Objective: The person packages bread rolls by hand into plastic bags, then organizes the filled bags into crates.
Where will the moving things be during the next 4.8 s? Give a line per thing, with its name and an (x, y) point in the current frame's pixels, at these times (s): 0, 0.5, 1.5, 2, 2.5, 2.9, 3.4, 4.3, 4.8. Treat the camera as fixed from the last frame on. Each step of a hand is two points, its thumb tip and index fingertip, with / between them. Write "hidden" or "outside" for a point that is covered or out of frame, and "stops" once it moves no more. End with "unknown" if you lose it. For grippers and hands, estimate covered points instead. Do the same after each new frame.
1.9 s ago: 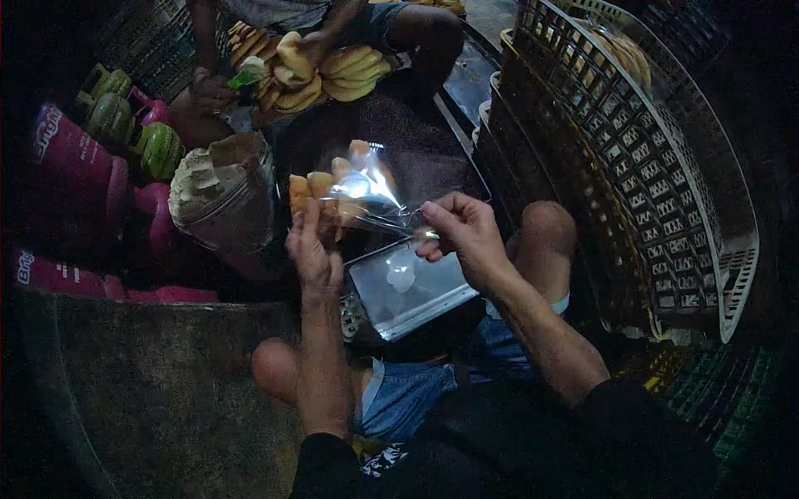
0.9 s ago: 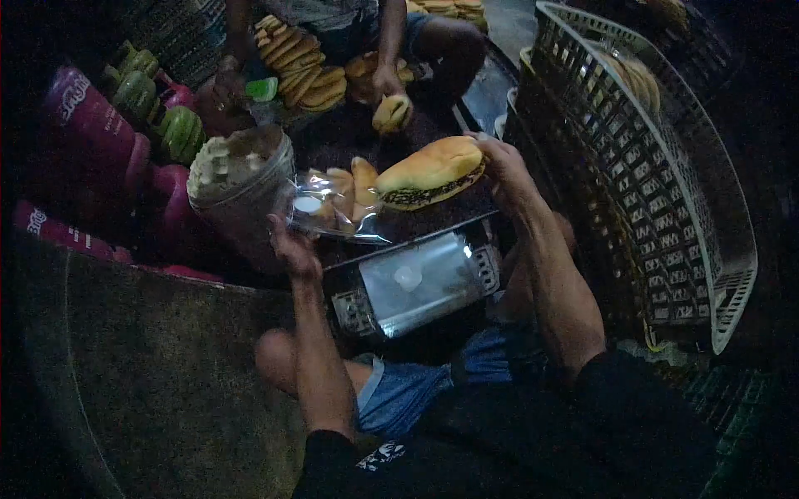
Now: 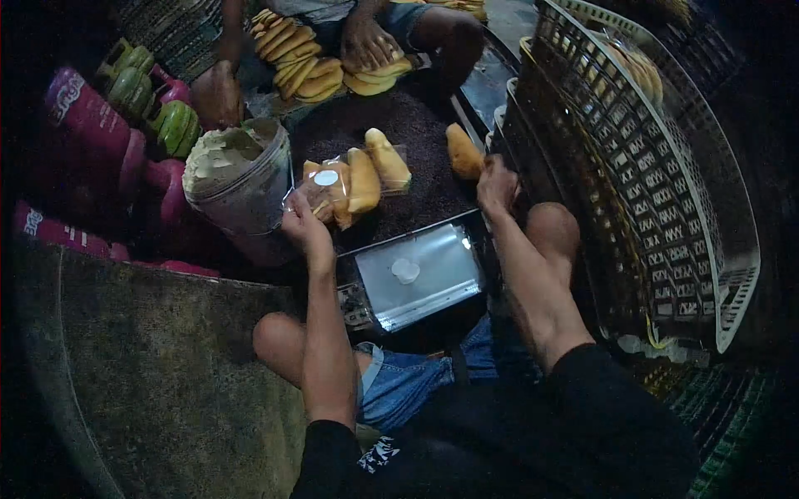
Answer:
golden filled bread roll: (387, 160) (387, 160) (423, 144) (422, 167) (438, 136) (442, 136) (449, 177) (453, 185) (453, 185)
golden filled bread roll: hidden hidden (383, 168) (383, 168) (383, 168) (383, 168) (383, 168) (383, 168) (450, 136)
clear plastic bag with sticker: (346, 181) (345, 199) (326, 175) (348, 169) (311, 197) (306, 189) (364, 181) (329, 187) (328, 176)
left hand: (294, 192)/(309, 190) (275, 195)/(289, 197) (283, 197)/(299, 188) (303, 189)/(319, 180) (264, 205)/(281, 214) (259, 207)/(277, 208) (314, 197)/(336, 191) (266, 189)/(288, 194) (266, 194)/(301, 184)
right hand: (481, 169)/(490, 164) (403, 181)/(404, 192) (465, 119)/(455, 123) (462, 130)/(455, 133) (488, 107)/(480, 110) (494, 107)/(486, 112) (465, 182)/(483, 180) (388, 195)/(402, 166) (495, 122)/(475, 117)

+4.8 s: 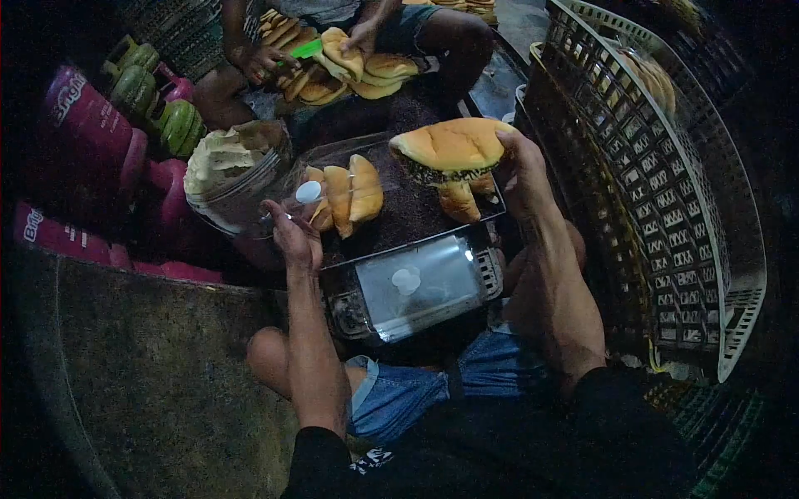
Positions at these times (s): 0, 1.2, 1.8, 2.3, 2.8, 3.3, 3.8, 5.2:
golden filled bread roll: (452, 150) (418, 179) (441, 168) (464, 171) (358, 195) (362, 125) (682, 98) hidden
clear plastic bag with sticker: (327, 185) (336, 170) (297, 188) (368, 208) (356, 194) (351, 121) (678, 96) hidden
left hand: (263, 202)/(300, 192) (307, 201)/(352, 180) (243, 218)/(274, 247) (320, 219)/(363, 240) (349, 207)/(345, 186) (287, 203)/(341, 180) (445, 285)/(424, 295) (349, 176)/(356, 170)
right hand: (501, 134)/(481, 127) (467, 158)/(457, 147) (501, 146)/(477, 140) (516, 143)/(492, 139) (424, 198)/(441, 161) (402, 117)/(381, 54) (671, 79)/(672, 52) (467, 200)/(460, 211)

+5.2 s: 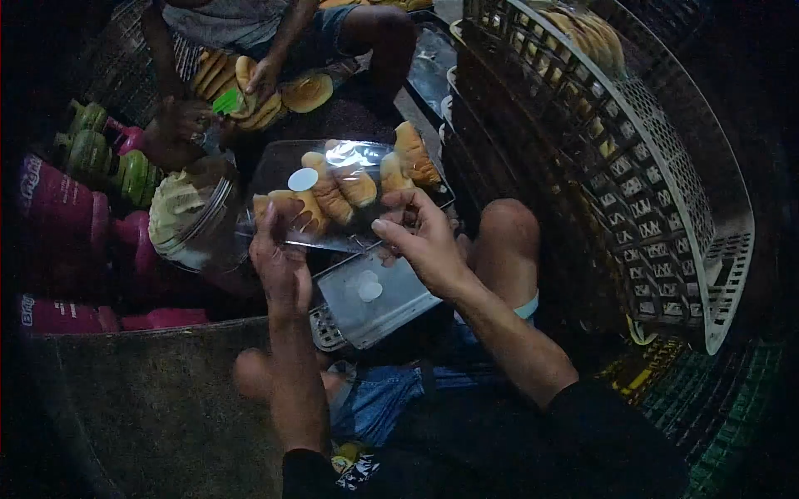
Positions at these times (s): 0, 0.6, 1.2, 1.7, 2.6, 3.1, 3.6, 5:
golden filled bread roll: (352, 175) (355, 163) (258, 212) hidden hidden hidden hidden hidden
golden filled bread roll: hidden (285, 105) (285, 105) (285, 105) (285, 105) (351, 146) (380, 153) hidden
clear plastic bag with sticker: (325, 190) (261, 208) (254, 220) hidden hidden hidden hidden hidden
clear plastic bag with sticker: hidden hidden hidden hidden (314, 219) (273, 210) (273, 222) hidden
left hand: (273, 210)/(281, 201) (209, 244)/(237, 243) (230, 243)/(246, 212) (416, 270)/(389, 257) (243, 227)/(266, 213) (213, 238)/(241, 221) (216, 240)/(235, 234) (417, 289)/(395, 287)
right hand: (386, 210)/(383, 222) (380, 161)/(376, 144) (274, 235)/(271, 209) outside (366, 203)/(366, 219) (374, 159)/(376, 148) (425, 121)/(398, 110) (616, 40)/(620, 23)

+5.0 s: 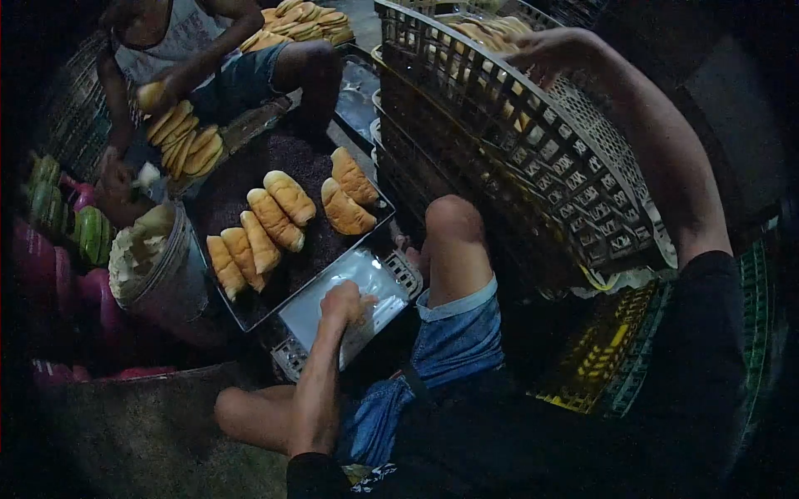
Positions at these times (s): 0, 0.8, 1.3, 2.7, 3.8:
golden filled bread roll: (290, 197) (290, 197) (317, 175) hidden hidden
left hand: (375, 300)/(355, 303) (195, 255)/(203, 253) (193, 267)/(202, 262) (364, 284)/(345, 289) (176, 264)/(192, 266)
right hand: (512, 32)/(515, 17) (299, 218)/(307, 201) (350, 139)/(337, 141) (406, 24)/outside (289, 217)/(299, 190)

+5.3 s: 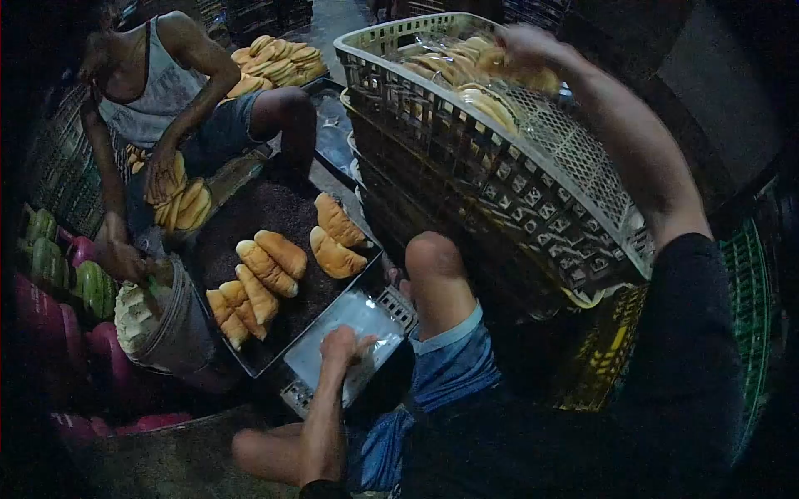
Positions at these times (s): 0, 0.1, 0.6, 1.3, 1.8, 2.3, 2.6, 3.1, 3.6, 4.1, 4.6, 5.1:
golden filled bread roll: (518, 69) (498, 105) hidden hidden hidden hidden hidden hidden hidden hidden hidden hidden
golden filled bread roll: (281, 253) (281, 253) (281, 253) (281, 253) (310, 277) (280, 262) (234, 288) hidden hidden hidden hidden hidden
golden filled bread roll: hidden hidden (269, 249) (269, 249) (269, 249) (269, 249) (269, 249) (269, 249) (269, 249) (269, 249) (318, 230) (217, 307)
clear plastic bag with sticker: (521, 71) (498, 105) hidden hidden hidden hidden hidden hidden hidden hidden hidden hidden
clear plastic bag with sticker: hidden hidden (254, 298) (218, 294) (228, 315) (250, 281) (229, 299) hidden hidden hidden hidden hidden
clear plastic bag with sticker: hidden hidden hidden hidden hidden hidden hidden hidden (261, 298) (247, 294) (231, 285) (221, 311)
left hand: (374, 339)/(349, 341) (369, 340)/(348, 344) (244, 305)/(273, 297) (189, 336)/(204, 325) (193, 341)/(215, 336) (207, 324)/(216, 298) (213, 321)/(224, 298) (378, 340)/(350, 345) (297, 303)/(310, 313) (198, 312)/(209, 308) (190, 327)/(202, 318) (205, 330)/(220, 307)
right hand: (483, 56)/(479, 33) (488, 57)/(481, 41) (266, 264)/(270, 262) (308, 219)/(308, 205) (304, 304)/(310, 278) (298, 240)/(302, 220) (260, 305)/(251, 272) (466, 23)/(477, 8) (275, 290)/(268, 276) (286, 269)/(291, 260) (336, 204)/(329, 195) (247, 315)/(232, 294)

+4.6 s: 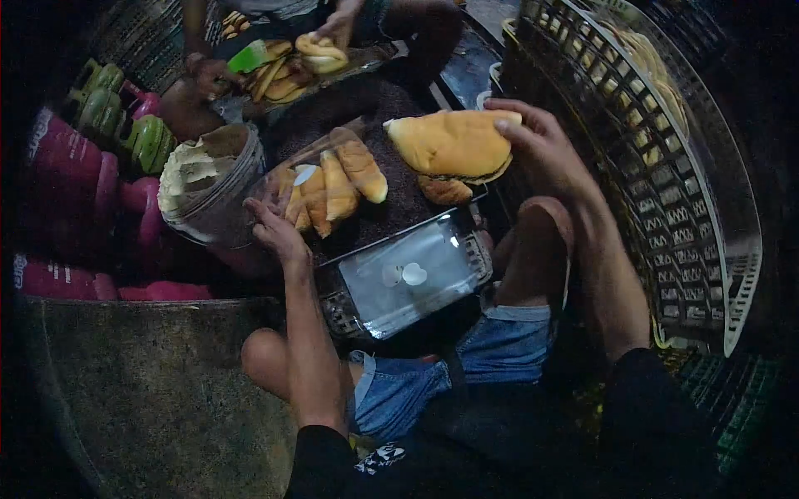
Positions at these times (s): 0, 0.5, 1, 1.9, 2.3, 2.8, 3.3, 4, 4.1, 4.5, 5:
golden filled bread roll: (452, 143) (297, 186) hidden hidden hidden hidden hidden hidden hidden hidden hidden
golden filled bread roll: (321, 52) (321, 52) (321, 52) (321, 52) (321, 52) (409, 162) (400, 158) hidden hidden hidden hidden
clear plastic bag with sticker: (315, 168) (300, 192) hidden hidden hidden hidden hidden hidden hidden hidden hidden
clear plastic bag with sticker: hidden hidden hidden (382, 175) (270, 205) (329, 173) (313, 172) hidden hidden hidden hidden
left hand: (249, 200)/(264, 194) (269, 208)/(296, 188) unknown
right hand: (488, 124)/(477, 112) (337, 206)/(330, 175) unknown

